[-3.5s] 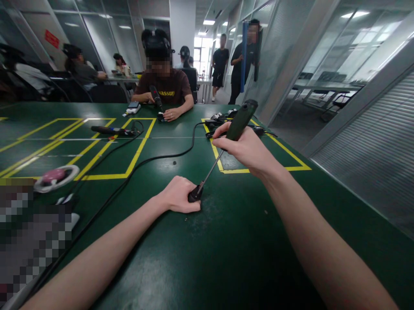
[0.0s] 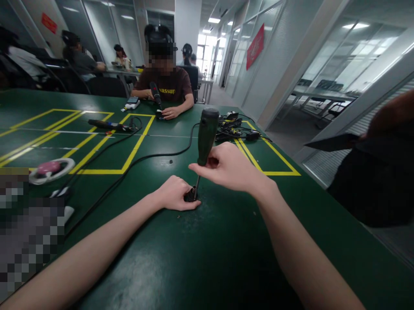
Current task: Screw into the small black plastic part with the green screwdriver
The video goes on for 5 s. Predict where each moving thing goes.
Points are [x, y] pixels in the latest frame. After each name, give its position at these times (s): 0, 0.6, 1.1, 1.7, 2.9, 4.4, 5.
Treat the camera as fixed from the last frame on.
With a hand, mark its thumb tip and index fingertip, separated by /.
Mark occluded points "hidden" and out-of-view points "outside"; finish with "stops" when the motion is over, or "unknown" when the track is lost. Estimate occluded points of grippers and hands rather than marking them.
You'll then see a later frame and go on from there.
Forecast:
green-handled screwdriver: [206, 145] [205, 151] [203, 151] [206, 151] [201, 154] [197, 149] [198, 146]
left hand: [198, 202]/[188, 196] [196, 204]/[190, 196] [195, 205]/[193, 195] [193, 206]/[193, 196] [196, 201]/[197, 188] [194, 198]/[192, 189] [193, 202]/[192, 192]
right hand: [190, 167]/[211, 174] [188, 175]/[209, 181] [188, 175]/[208, 179] [189, 175]/[208, 182] [187, 176]/[206, 183] [185, 171]/[198, 182] [186, 168]/[200, 180]

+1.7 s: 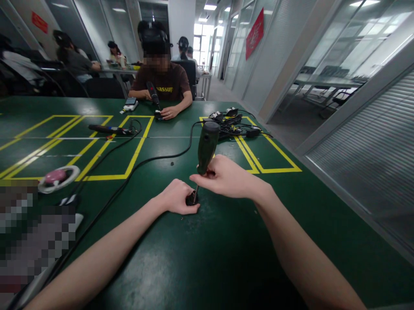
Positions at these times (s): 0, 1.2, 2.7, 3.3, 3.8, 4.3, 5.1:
green-handled screwdriver: [206, 153] [201, 157] [197, 151] [198, 149] [209, 142] [207, 142] [211, 141]
small black plastic part: [191, 199] [192, 198] [191, 196] [191, 195] [192, 192] [193, 192] [187, 187]
left hand: [196, 205]/[196, 195] [199, 201]/[199, 188] [196, 198]/[195, 188] [196, 201]/[195, 191] [196, 199]/[193, 190] [198, 197]/[193, 190] [194, 194]/[194, 185]
right hand: [191, 178]/[210, 184] [188, 179]/[208, 185] [186, 174]/[199, 185] [187, 171]/[201, 182] [198, 162]/[207, 173] [195, 163]/[205, 174] [198, 161]/[207, 172]

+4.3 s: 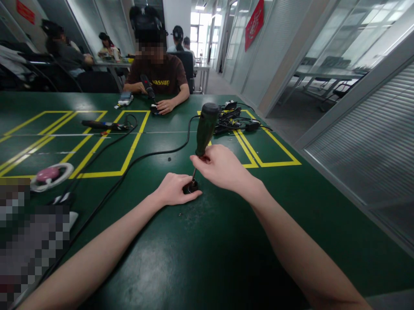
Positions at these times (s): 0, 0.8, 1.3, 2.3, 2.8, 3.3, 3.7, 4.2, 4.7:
small black plastic part: [191, 187] [185, 183] [185, 178] [189, 177] [190, 179] [191, 184] stops
left hand: [197, 192]/[191, 185] [193, 189]/[192, 180] [189, 184]/[190, 178] [190, 178]/[191, 175] [193, 183]/[194, 178] [193, 196]/[196, 186] [196, 193]/[195, 187] [196, 194]/[196, 186] [198, 189]/[198, 184]
right hand: [193, 157]/[203, 169] [195, 156]/[205, 167] [196, 155]/[206, 165] [193, 156]/[200, 168] [191, 156]/[198, 169] [189, 161]/[202, 173] [190, 165]/[203, 173] [193, 170]/[201, 173] [186, 164]/[208, 171]

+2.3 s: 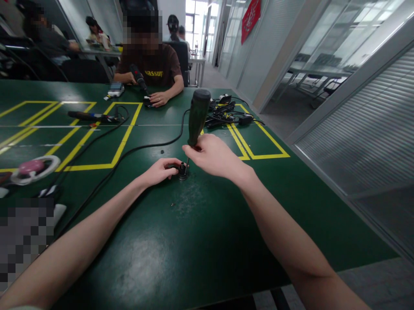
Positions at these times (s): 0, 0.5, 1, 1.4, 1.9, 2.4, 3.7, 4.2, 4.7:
green-handled screwdriver: [196, 124] [195, 124] [190, 126] [189, 129] [191, 128] [202, 128] [196, 126] [206, 128] [203, 127]
small black plastic part: [182, 170] [184, 172] [184, 177] stops
left hand: [183, 171]/[184, 168] [186, 176]/[187, 171] [187, 188]/[190, 179] [189, 185]/[189, 180] [189, 186]/[189, 179] [191, 182]/[192, 177] [191, 183]/[192, 178] [189, 189]/[191, 180] [189, 189]/[190, 180]
right hand: [185, 147]/[193, 159] [184, 147]/[191, 161] [181, 152]/[194, 164] [183, 156]/[195, 164] [185, 161]/[193, 164] [178, 155]/[200, 162] [182, 164]/[194, 165] [187, 167]/[193, 166] [185, 167]/[179, 158]

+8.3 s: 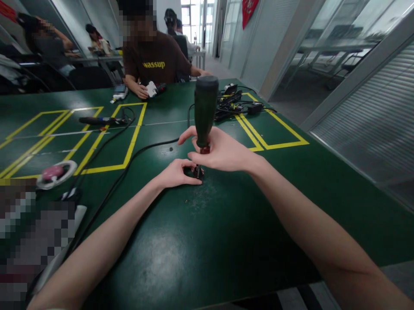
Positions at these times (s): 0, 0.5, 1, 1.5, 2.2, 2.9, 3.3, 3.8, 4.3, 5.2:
green-handled screwdriver: [205, 118] [200, 116] [214, 118] [198, 116] [202, 115] [206, 118] [205, 119] [212, 114] [202, 119] [208, 117]
right hand: [191, 157]/[179, 149] [190, 154]/[182, 149] [186, 151]/[185, 148] [186, 152]/[182, 149] [191, 152]/[182, 149] [196, 161]/[185, 156] [190, 160]/[182, 160] [192, 156]/[183, 158] [180, 162]/[188, 163] [194, 161]/[208, 161]

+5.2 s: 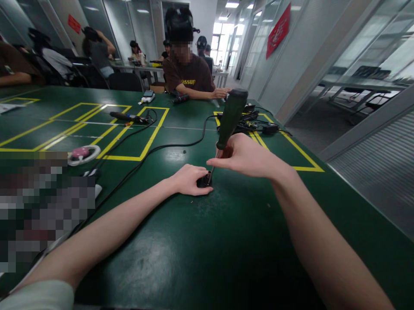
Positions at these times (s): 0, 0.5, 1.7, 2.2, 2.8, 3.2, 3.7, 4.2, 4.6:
green-handled screwdriver: [229, 126] [219, 125] [217, 125] [215, 126] [216, 126] [217, 126] [221, 126] [234, 133] [236, 133]
right hand: [209, 163]/[221, 166] [201, 159]/[226, 168] [196, 161]/[218, 176] [203, 163]/[220, 172] [205, 165]/[221, 172] [198, 162]/[223, 172] [208, 168]/[222, 171] [196, 163]/[219, 170] [201, 164]/[220, 168]

